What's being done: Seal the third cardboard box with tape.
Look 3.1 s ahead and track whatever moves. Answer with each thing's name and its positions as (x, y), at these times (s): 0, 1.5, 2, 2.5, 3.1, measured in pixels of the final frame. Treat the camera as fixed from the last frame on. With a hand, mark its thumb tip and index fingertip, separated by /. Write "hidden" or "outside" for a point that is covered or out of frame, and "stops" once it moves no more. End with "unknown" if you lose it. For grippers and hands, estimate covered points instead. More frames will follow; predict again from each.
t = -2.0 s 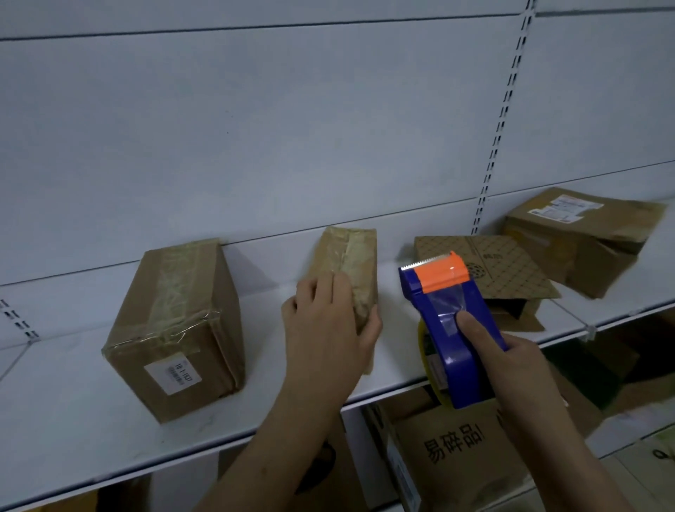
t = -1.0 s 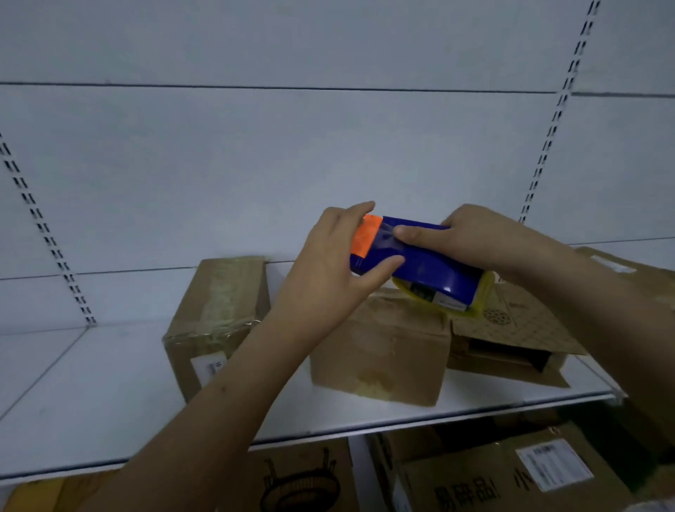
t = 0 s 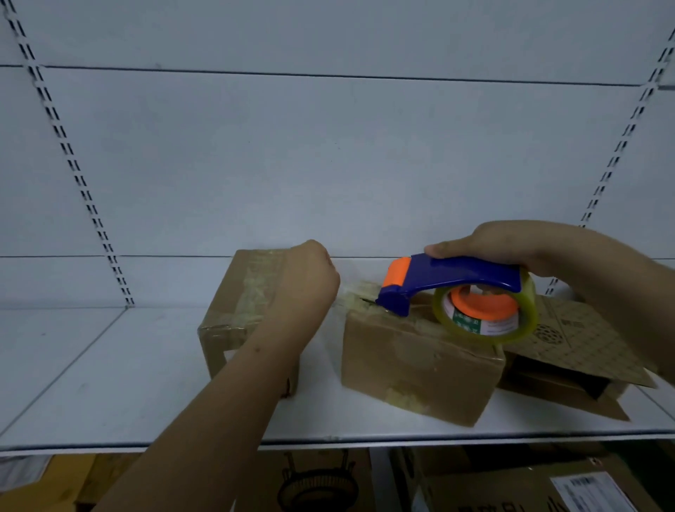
blue and orange tape dispenser: (456, 290) (447, 292) (481, 277) (597, 316) (622, 337)
left hand: (319, 271)/(326, 276) (365, 288)/(367, 286) (354, 293)/(368, 295) (356, 290)/(366, 300) (360, 288)/(373, 285)
right hand: (425, 251)/(457, 274) (433, 254)/(441, 274) (467, 237)/(477, 257) (593, 280)/(604, 310) (614, 310)/(635, 335)

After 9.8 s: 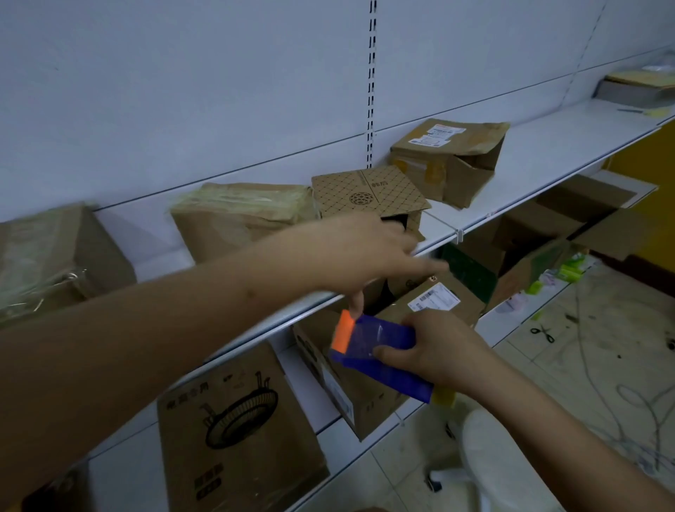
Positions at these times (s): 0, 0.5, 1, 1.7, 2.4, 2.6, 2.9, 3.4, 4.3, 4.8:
blue and orange tape dispenser: (386, 355) (405, 345) (405, 357) (400, 371) (390, 369) (389, 361) (393, 319) (386, 303) (324, 242) (334, 213)
narrow taped cardboard box: (243, 222) (243, 222) (243, 222) (243, 222) (243, 222) (243, 222) (243, 222) (245, 228) (226, 211) (226, 211)
left hand: (377, 306)/(443, 253) (410, 368)/(411, 317) (399, 380)/(403, 343) (327, 321)/(329, 301) (339, 325)/(341, 293) (322, 308)/(314, 270) (288, 208)/(275, 175) (305, 208)/(300, 180) (292, 238)/(286, 204) (163, 236)/(141, 219)
right hand: (372, 343)/(397, 343) (407, 333)/(409, 353) (415, 339)/(410, 354) (420, 364)/(406, 368) (421, 379)/(397, 371) (408, 366)/(396, 358) (413, 315)/(402, 316) (404, 291)/(398, 299) (311, 229)/(336, 241) (345, 197)/(350, 199)

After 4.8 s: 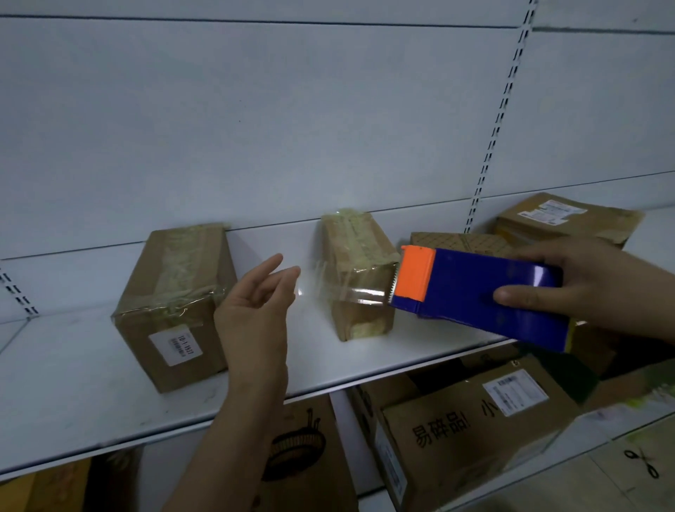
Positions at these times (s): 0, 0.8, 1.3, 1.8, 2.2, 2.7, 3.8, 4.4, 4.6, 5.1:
blue and orange tape dispenser: (480, 296) (474, 246) (473, 255) (466, 254) (454, 266) (412, 283) (440, 275) (453, 272) (465, 278) (475, 281)
narrow taped cardboard box: (360, 274) (360, 274) (360, 274) (365, 269) (361, 266) (360, 253) (360, 261) (359, 261) (364, 259) (358, 250)
left hand: (295, 274)/(281, 255) (321, 276)/(305, 269) (305, 291)/(302, 281) (384, 271)/(385, 251) (345, 263)/(358, 256) (312, 245)/(306, 216) (381, 232)/(354, 215) (367, 230)/(354, 221) (356, 214)/(350, 204) (401, 228)/(423, 233)
right hand: (517, 293)/(486, 280) (481, 229)/(475, 233) (471, 229)/(470, 239) (469, 233)/(468, 242) (460, 246)/(456, 256) (419, 269)/(416, 273) (422, 261)/(466, 270) (447, 254)/(473, 271) (483, 272)/(484, 279) (493, 297)/(500, 302)

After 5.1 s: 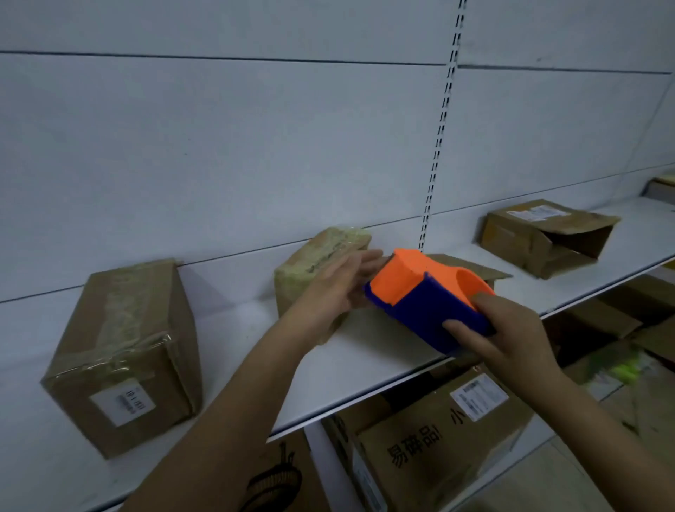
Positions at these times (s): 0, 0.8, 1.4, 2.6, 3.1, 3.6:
blue and orange tape dispenser: (430, 300) (436, 338) (424, 332) (487, 342) (477, 346) (469, 350)
left hand: (357, 254)/(379, 256) (406, 300)/(415, 290) (389, 302)/(386, 307) (421, 337)/(429, 334) unknown
right hand: (447, 316)/(455, 318) (436, 370)/(455, 348) (427, 359)/(439, 340) (465, 352)/(489, 345) unknown

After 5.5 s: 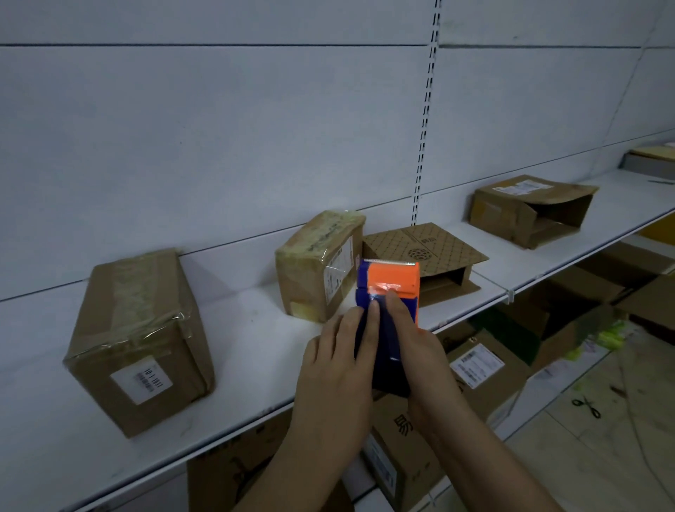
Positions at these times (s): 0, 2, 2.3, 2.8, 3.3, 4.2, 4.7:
blue and orange tape dispenser: (387, 322) hidden hidden (428, 262) (423, 272) hidden hidden

